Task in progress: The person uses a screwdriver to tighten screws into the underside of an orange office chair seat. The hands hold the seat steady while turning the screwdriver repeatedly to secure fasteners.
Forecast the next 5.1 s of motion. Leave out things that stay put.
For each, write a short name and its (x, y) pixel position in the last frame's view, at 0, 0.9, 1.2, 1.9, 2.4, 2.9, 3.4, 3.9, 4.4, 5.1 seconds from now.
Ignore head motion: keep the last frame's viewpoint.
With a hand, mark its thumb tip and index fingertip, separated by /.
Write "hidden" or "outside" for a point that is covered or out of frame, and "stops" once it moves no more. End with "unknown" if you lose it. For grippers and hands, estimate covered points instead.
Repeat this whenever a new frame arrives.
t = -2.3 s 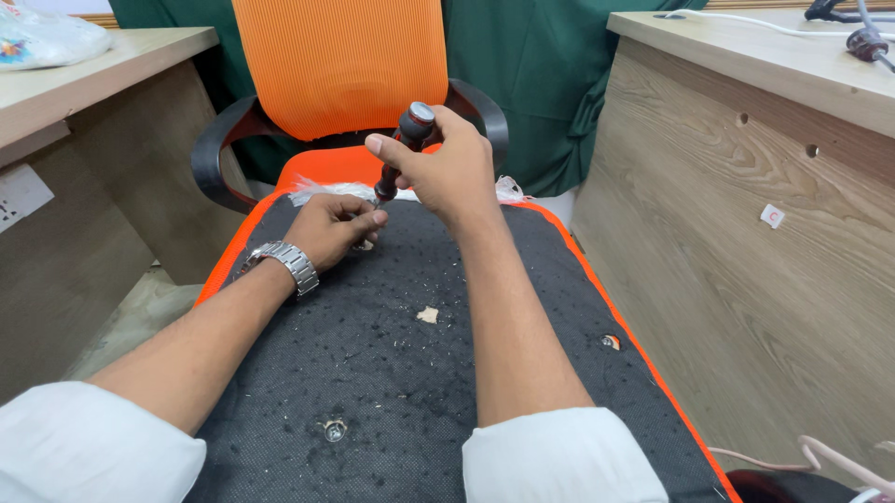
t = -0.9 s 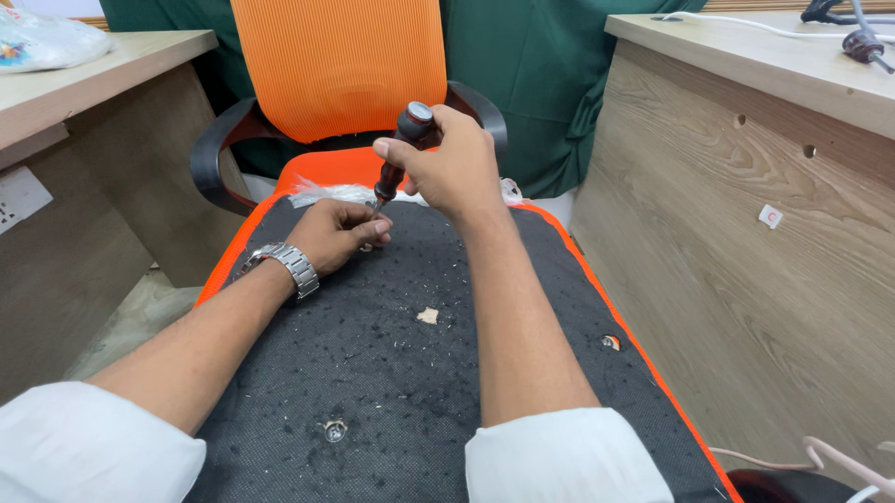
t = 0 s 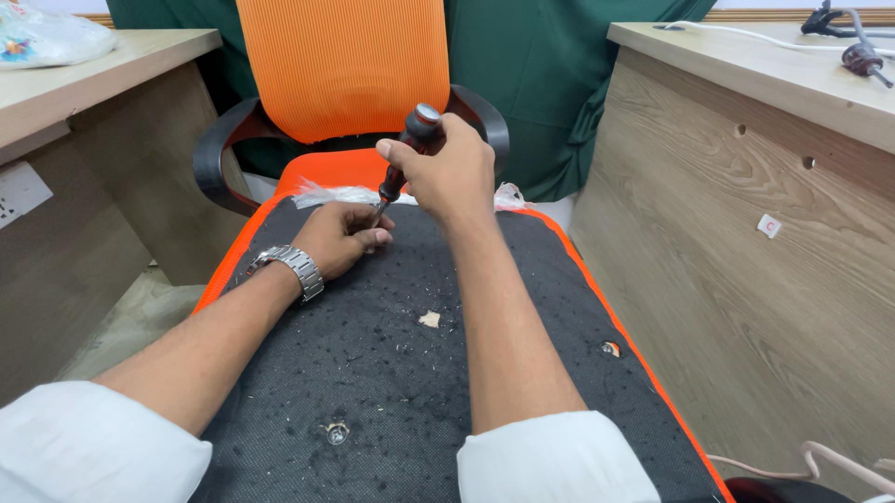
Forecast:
right hand: (390, 152)/(417, 150) (379, 153)/(396, 143) (391, 152)/(394, 133) (391, 146)/(415, 149) (390, 153)/(417, 144) (383, 149)/(401, 142) (393, 147)/(409, 135) (398, 149)/(417, 131) (390, 151)/(416, 154) (396, 152)/(415, 137)

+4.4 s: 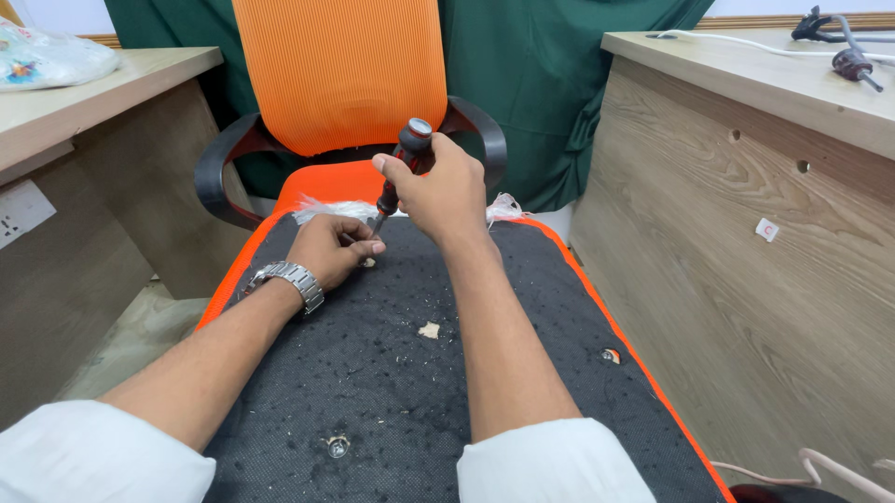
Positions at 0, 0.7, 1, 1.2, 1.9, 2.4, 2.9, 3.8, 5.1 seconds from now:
right hand: (384, 165)/(410, 167) (390, 166)/(408, 151) (390, 175)/(397, 146) (392, 174)/(413, 174) (387, 167)/(397, 150) (392, 175)/(409, 170) (385, 166)/(403, 171) (380, 174)/(389, 153) (385, 167)/(397, 156)

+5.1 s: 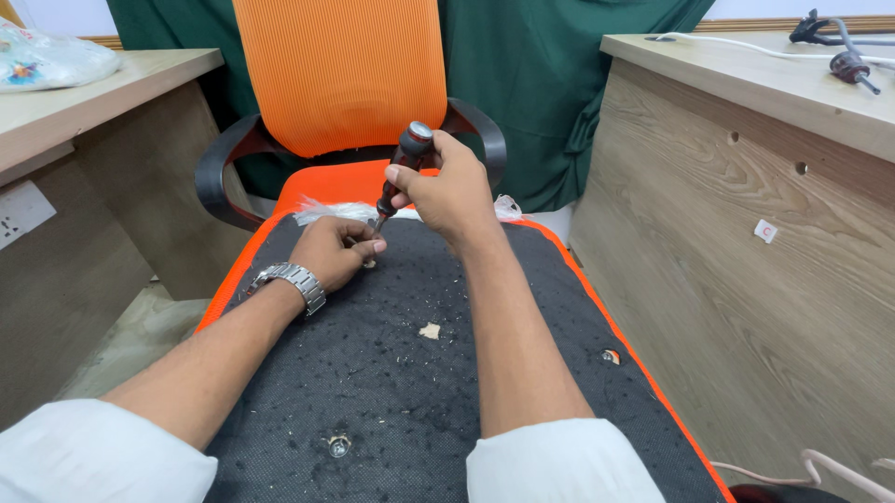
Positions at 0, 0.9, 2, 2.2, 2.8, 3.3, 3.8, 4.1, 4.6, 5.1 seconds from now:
right hand: (388, 166)/(401, 155) (388, 152)/(394, 150) (384, 180)/(405, 183) (382, 173)/(389, 162) (376, 172)/(397, 164) (389, 169)/(414, 167) (381, 152)/(397, 149) (381, 164)/(414, 175) (372, 157)/(404, 166) (385, 163)/(409, 160)

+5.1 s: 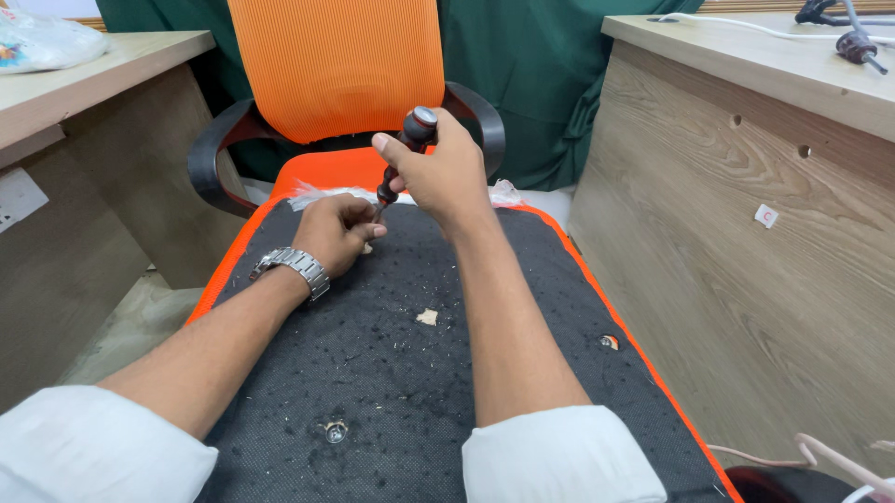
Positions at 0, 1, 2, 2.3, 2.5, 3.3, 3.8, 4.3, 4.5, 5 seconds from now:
right hand: (381, 144)/(406, 142) (367, 133)/(394, 124) (385, 143)/(398, 128) (388, 143)/(397, 117) (382, 142)/(412, 146) (381, 149)/(404, 144) (384, 152)/(407, 155) (385, 155)/(415, 155) (377, 146)/(394, 128) (384, 146)/(398, 136)

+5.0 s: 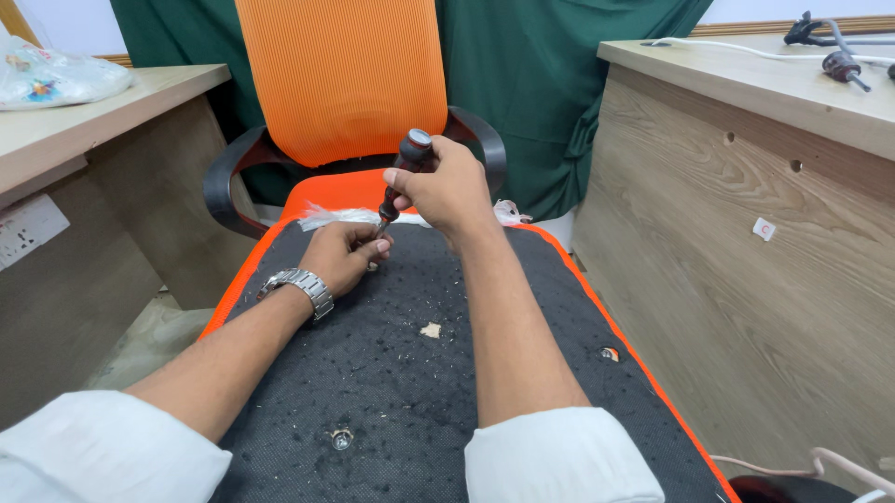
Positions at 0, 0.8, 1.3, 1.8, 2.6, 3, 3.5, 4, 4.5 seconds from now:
right hand: (387, 172)/(400, 163) (393, 174)/(402, 150) (393, 172)/(416, 156) (375, 175)/(406, 174) (391, 169)/(402, 141) (386, 167)/(398, 153) (386, 172)/(407, 170) (398, 170)/(416, 143) (393, 164)/(425, 153)

